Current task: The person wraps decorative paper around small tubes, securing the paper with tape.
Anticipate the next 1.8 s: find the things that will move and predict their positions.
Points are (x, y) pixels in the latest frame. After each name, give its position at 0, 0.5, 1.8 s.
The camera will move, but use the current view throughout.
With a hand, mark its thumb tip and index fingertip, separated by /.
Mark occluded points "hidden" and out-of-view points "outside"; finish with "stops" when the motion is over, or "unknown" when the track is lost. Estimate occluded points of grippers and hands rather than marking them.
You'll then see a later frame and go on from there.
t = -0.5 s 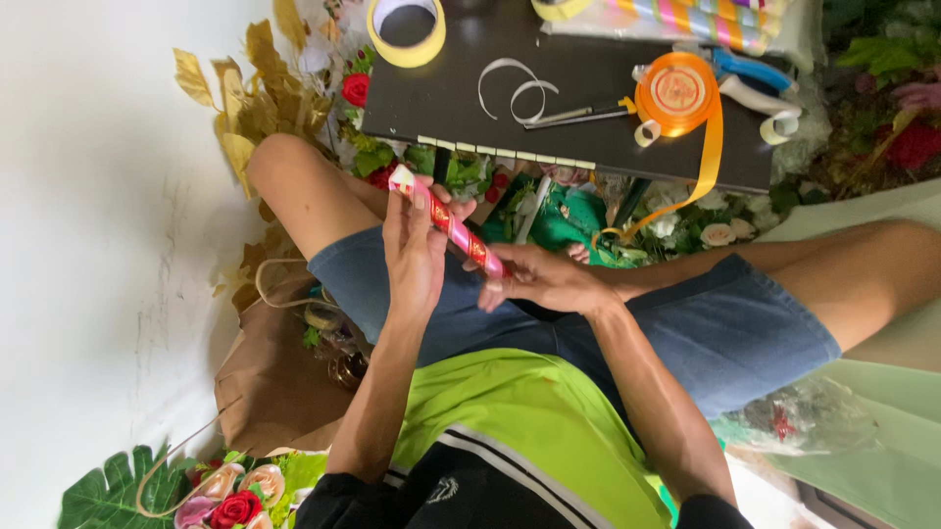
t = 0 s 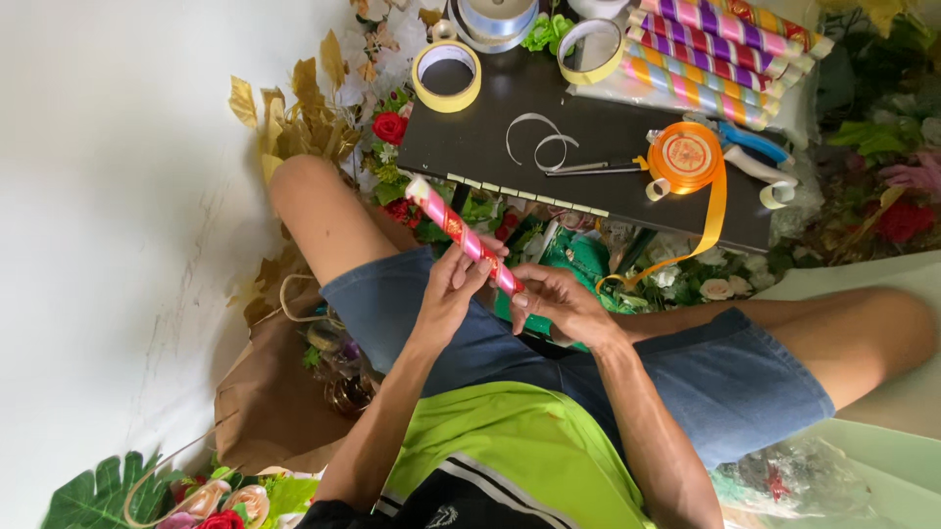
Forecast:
pink and red wrapped tube: (465, 238) (485, 345) (474, 307)
curled white tape backing strip: (541, 141) (541, 141) (605, 283)
left hand: (489, 263)/(493, 235) (514, 314)/(531, 277) (507, 268)/(517, 249)
right hand: (518, 299)/(498, 286) (529, 289)/(520, 284) (623, 274)/(612, 272)

